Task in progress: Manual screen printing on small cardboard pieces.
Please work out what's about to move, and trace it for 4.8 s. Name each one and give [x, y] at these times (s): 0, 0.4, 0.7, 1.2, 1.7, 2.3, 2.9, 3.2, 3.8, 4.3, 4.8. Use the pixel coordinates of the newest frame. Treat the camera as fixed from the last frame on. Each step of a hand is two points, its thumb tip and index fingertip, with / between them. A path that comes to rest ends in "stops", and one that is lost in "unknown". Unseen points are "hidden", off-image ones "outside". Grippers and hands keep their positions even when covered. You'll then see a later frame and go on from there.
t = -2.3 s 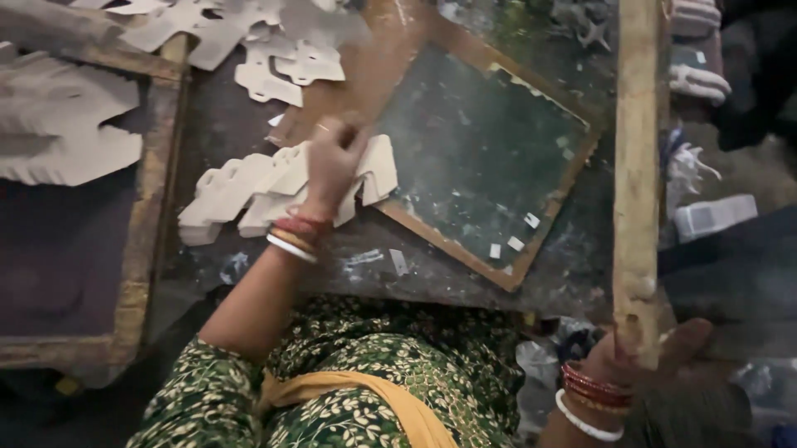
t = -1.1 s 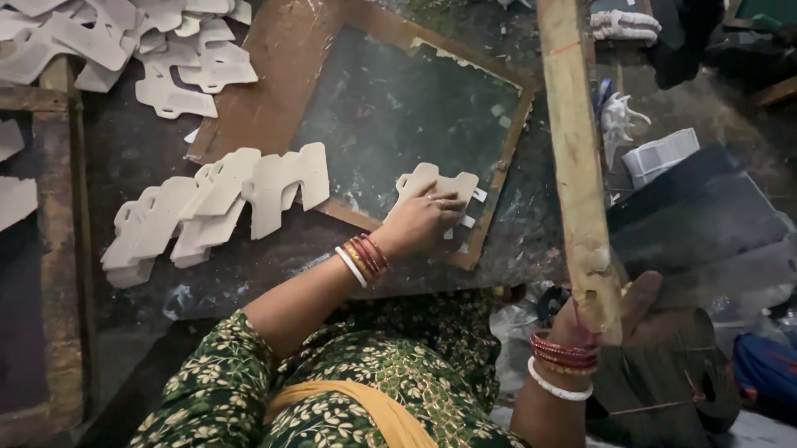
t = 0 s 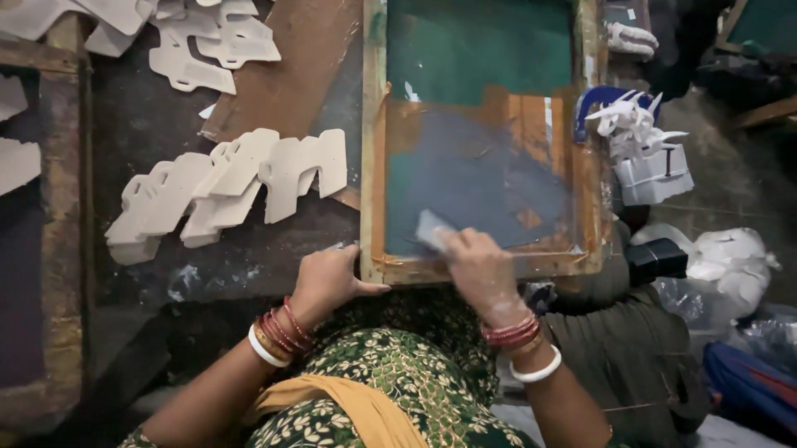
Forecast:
wooden screen printing frame: [481, 118] [478, 119] [480, 120] [480, 121] [565, 123] [589, 137] [585, 143] [600, 147] [605, 142] [591, 136] [495, 119]
small flat squeegee: [437, 233] [451, 142] [445, 197] [454, 247] hidden hidden hidden hidden hidden hidden [464, 188]
white die-cut cardboard piece: hidden hidden hidden hidden [449, 191] [267, 101] hidden hidden hidden hidden hidden
white die-cut cardboard piece: [305, 159] [305, 159] [305, 159] [305, 159] [305, 159] [305, 159] [390, 194] [456, 178] [460, 170] [449, 186] hidden
left hand: [385, 291]/[352, 266] [387, 290]/[351, 268] [386, 295]/[350, 270] [386, 290]/[354, 271] [400, 200]/[405, 190] [303, 132]/[294, 120] [406, 225]/[416, 209] [462, 227]/[478, 205] [471, 220]/[483, 202] [461, 244]/[466, 224] [392, 279]/[373, 261]
right hand: [460, 243]/[447, 226] [466, 165]/[447, 142] [456, 217]/[434, 193] [471, 266]/[454, 243] [622, 290]/[632, 280] [630, 279]/[681, 305] [658, 298]/[676, 307] [679, 296]/[730, 298] [688, 287]/[700, 281] [666, 275]/[677, 273] [489, 204]/[477, 183]

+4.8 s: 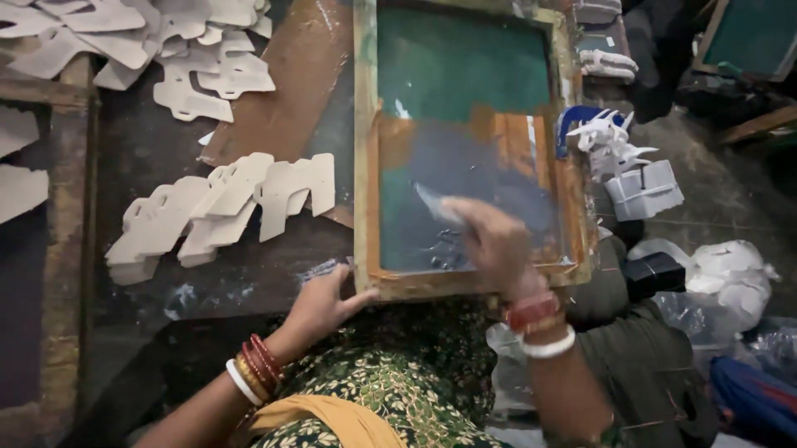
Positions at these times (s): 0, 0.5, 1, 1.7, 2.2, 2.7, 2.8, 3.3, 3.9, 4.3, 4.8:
wooden screen printing frame: [468, 137] [467, 146] [462, 132] [553, 122] [571, 115] [590, 108] [594, 107] [592, 162] [512, 141] [464, 144] [464, 142]
small flat squeegee: [438, 204] [433, 215] [432, 240] hidden hidden hidden hidden hidden [544, 264] [448, 177] [428, 245]
white die-cut cardboard piece: [296, 182] [296, 182] [296, 182] [296, 182] [289, 188] [369, 207] [398, 200] [431, 202] [426, 201] hidden hidden
left hand: [375, 296]/[357, 278] [365, 313]/[343, 293] [370, 302]/[347, 292] [399, 189]/[399, 179] [323, 199]/[313, 171] [390, 240]/[396, 227] [411, 235]/[427, 220] [439, 242]/[453, 228] [432, 293]/[442, 286] [375, 308]/[352, 282] [366, 314]/[344, 290]
right hand: [463, 218]/[450, 199] [440, 231]/[423, 214] [449, 257]/[444, 240] [570, 285]/[626, 292] unknown

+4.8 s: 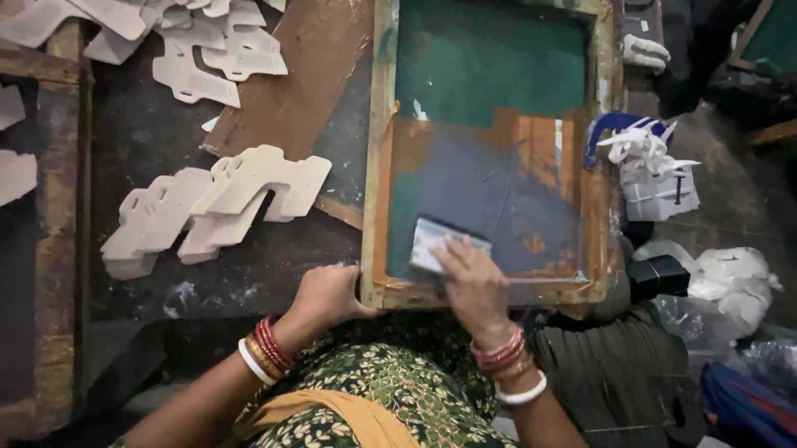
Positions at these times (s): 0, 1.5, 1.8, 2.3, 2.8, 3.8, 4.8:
wooden screen printing frame: [491, 139] [624, 143] [633, 152] [642, 177] [640, 170] [514, 136] [488, 128]
small flat squeegee: [446, 248] hidden hidden hidden hidden [468, 263] [447, 269]
white die-cut cardboard piece: [276, 171] [258, 179] [271, 184] [458, 186] [466, 172] hidden hidden
left hand: [376, 314]/[354, 287] [302, 173]/[288, 154] [318, 208]/[312, 202] [466, 231]/[480, 205] [466, 232]/[487, 200] [394, 262]/[402, 267] [382, 297]/[349, 268]
right hand: [454, 270]/[433, 244] [646, 344]/[701, 357] [656, 332]/[686, 368] [678, 323]/[727, 334] [688, 319]/[719, 317] [489, 277]/[483, 257] [456, 290]/[438, 264]

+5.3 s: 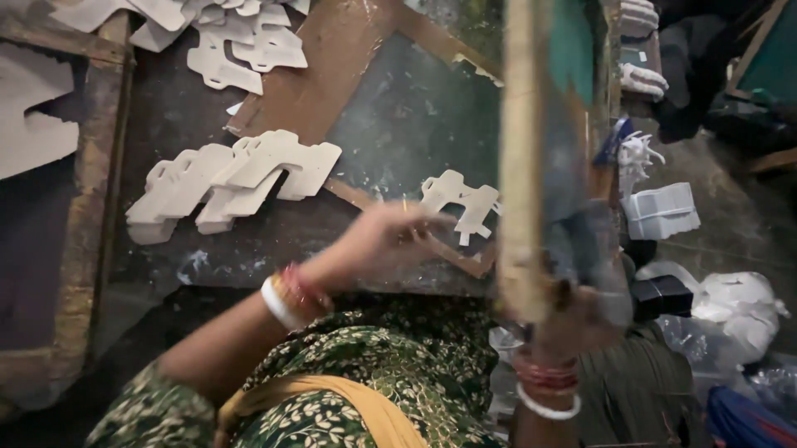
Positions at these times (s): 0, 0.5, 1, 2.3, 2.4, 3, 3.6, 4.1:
wooden screen printing frame: [548, 137] [631, 148] [650, 147] [654, 179] [650, 180] [541, 148] [495, 136] [492, 137]
small flat squeegee: hidden hidden hidden hidden hidden [561, 272] [434, 246] [462, 181]
white die-cut cardboard piece: [458, 198] [419, 165] hidden hidden hidden hidden hidden hidden
white die-cut cardboard piece: [286, 154] [286, 154] [279, 175] [466, 185] [462, 199] [452, 194] hidden hidden
left hand: [429, 253]/[442, 223] [392, 151]/[391, 147] [316, 199]/[308, 192] [474, 235]/[485, 218] [467, 260]/[478, 232] [449, 285]/[454, 282] [387, 293]/[364, 283] [384, 295]/[360, 285]
right hand: [586, 287]/[584, 267] [651, 347]/[710, 350] [686, 345]/[725, 368] [708, 330]/[761, 346] [716, 328]/[758, 335] [603, 278]/[609, 274] [454, 246]/[451, 240] [473, 203]/[458, 178]

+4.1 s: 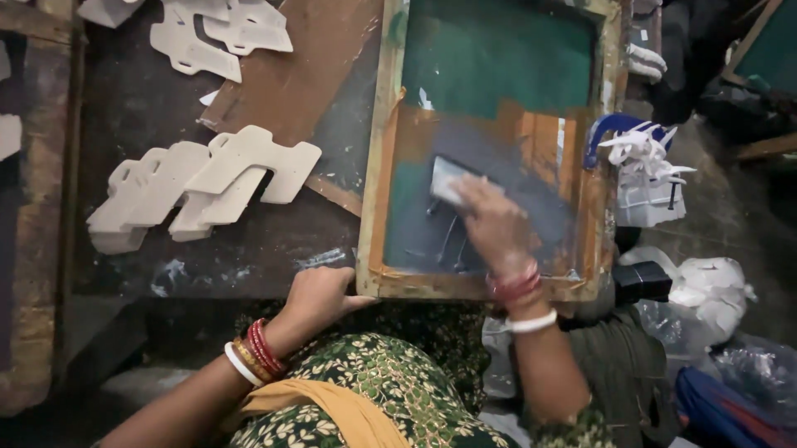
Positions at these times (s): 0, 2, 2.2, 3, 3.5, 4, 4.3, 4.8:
wooden screen printing frame: [491, 137] hidden [672, 167] [659, 201] [594, 159] [501, 139] stops
small flat squeegee: [457, 184] hidden hidden hidden hidden [477, 165] [468, 190] [456, 279]
white die-cut cardboard piece: [261, 151] [259, 172] [298, 176] [458, 203] stops
left hand: [372, 301]/[347, 289] [297, 193]/[289, 191] [336, 194]/[329, 195] [458, 269]/[474, 234] [451, 307]/[451, 298] [379, 302]/[351, 281] stops

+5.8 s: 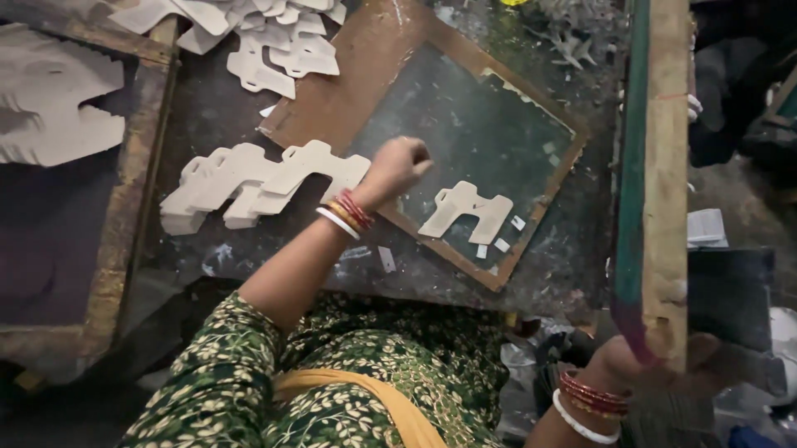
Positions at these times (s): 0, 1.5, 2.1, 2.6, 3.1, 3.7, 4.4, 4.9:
wooden screen printing frame: [655, 162] [665, 190] [657, 180] [580, 153] [518, 144] [517, 143] [618, 150] [676, 170]
small flat squeegee: hidden hidden hidden [601, 298] [497, 156] [467, 270] hidden hidden
white die-cut cardboard piece: [320, 163] [487, 197] [485, 199] [478, 202] stops
left hand: [431, 164]/[426, 162] [484, 251]/[495, 233] [487, 260]/[497, 233] [471, 300]/[479, 299] [405, 295]/[376, 275] [405, 292]/[372, 273] [438, 197]/[432, 199] [451, 186]/[449, 182]
right hand: [665, 340]/[712, 345] [685, 336]/[725, 352] [674, 318]/[716, 337] [557, 284]/[568, 266] [506, 169]/[498, 150] [472, 292]/[457, 263] [633, 306]/[663, 298] [684, 365]/[719, 335]

